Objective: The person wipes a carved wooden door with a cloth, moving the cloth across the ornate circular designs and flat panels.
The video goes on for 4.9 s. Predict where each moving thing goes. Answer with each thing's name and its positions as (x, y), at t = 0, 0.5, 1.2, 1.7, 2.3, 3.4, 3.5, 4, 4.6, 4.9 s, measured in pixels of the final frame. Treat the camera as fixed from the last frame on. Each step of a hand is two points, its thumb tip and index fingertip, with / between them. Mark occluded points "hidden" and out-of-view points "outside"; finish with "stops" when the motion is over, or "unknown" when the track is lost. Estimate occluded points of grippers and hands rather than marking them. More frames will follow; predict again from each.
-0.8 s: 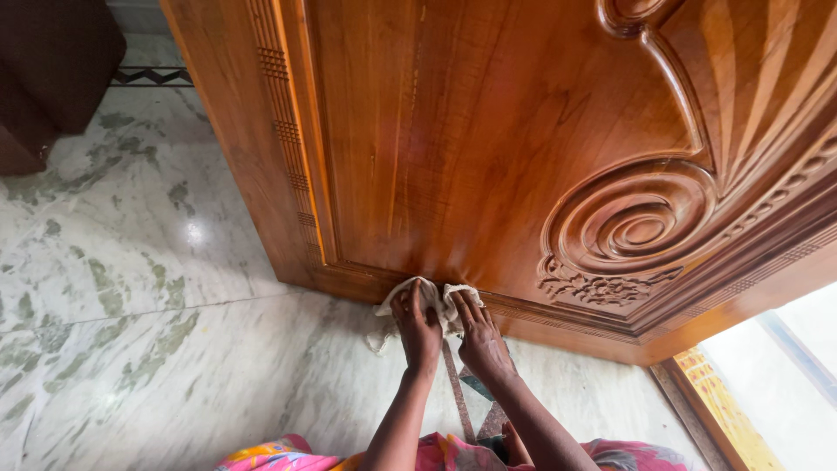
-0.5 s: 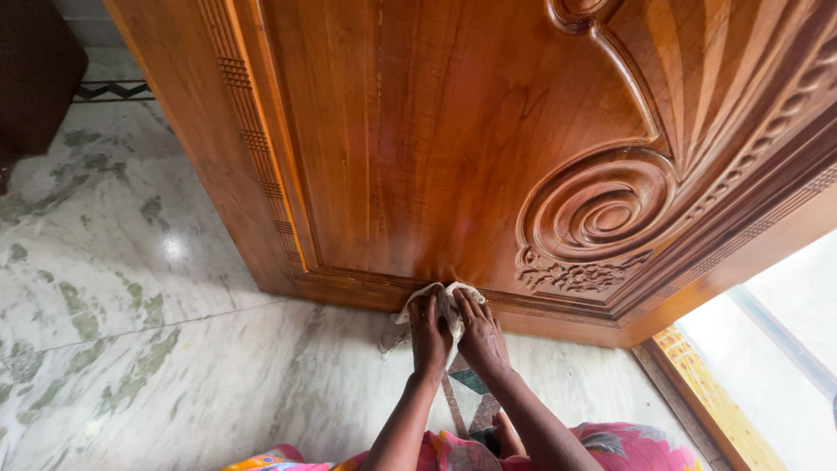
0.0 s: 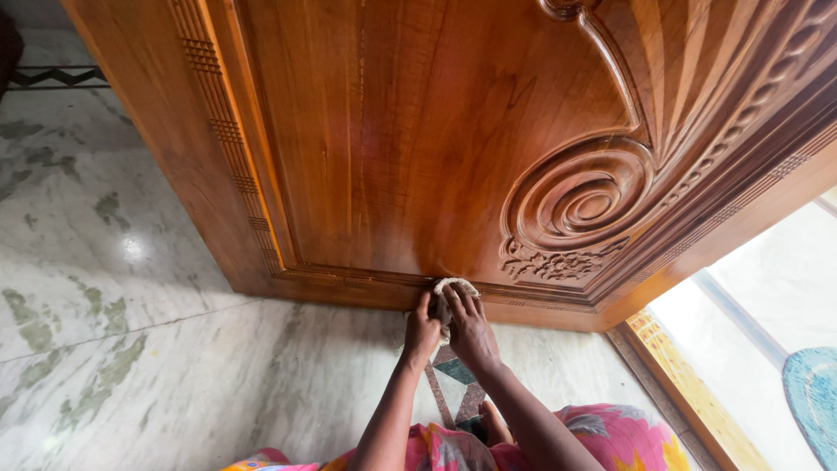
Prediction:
off-white cleaning cloth: (447, 301) (474, 304) (498, 306) (473, 311) (488, 313) (473, 295) (471, 295) (449, 297) (479, 303) (457, 301)
left hand: (435, 319)/(430, 288) (461, 326)/(464, 283) (471, 328)/(476, 286) (460, 327)/(466, 287) (463, 326)/(469, 288) (461, 300)/(445, 275) (464, 305)/(457, 281) (453, 316)/(462, 281) (462, 333)/(481, 297) (452, 330)/(470, 294)
right hand: (456, 327)/(448, 288) (498, 317)/(499, 284) (558, 305)/(582, 291) (496, 309)/(521, 289) (549, 309)/(566, 291) (524, 296)/(532, 286) (510, 302)/(525, 286) (475, 312)/(477, 289) (528, 310)/(536, 295) (493, 306)/(494, 298)

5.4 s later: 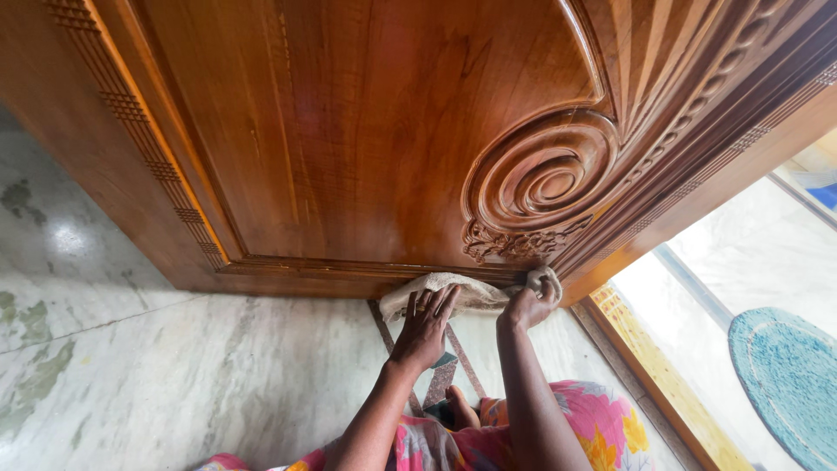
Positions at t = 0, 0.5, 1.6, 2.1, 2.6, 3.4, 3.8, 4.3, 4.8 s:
off-white cleaning cloth: (466, 292) (463, 291) (457, 291) (464, 292) (436, 289) (430, 291) (392, 284) (428, 287) (376, 282)
left hand: (437, 325)/(455, 287) (435, 317)/(449, 281) (436, 314)/(449, 278) (437, 312)/(447, 278) (430, 314)/(448, 280) (438, 314)/(448, 285) (401, 289)/(389, 270) (431, 307)/(443, 280) (374, 287)/(368, 265)
right hand: (532, 280)/(537, 274) (537, 271)/(538, 270) (498, 300)/(522, 282) (522, 293)/(536, 274) (471, 294)/(482, 275) (457, 303)/(466, 277) (417, 298)/(414, 276) (462, 294)/(465, 278) (410, 295)/(406, 272)

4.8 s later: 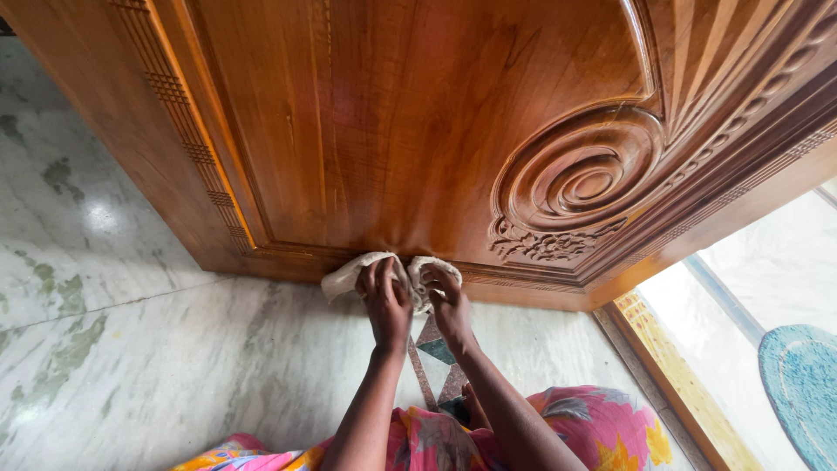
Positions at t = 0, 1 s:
off-white cleaning cloth: (398, 276) (437, 302)
left hand: (396, 281)/(391, 259) (419, 271)/(425, 240)
right hand: (431, 291)/(428, 268) (507, 295)/(504, 282)

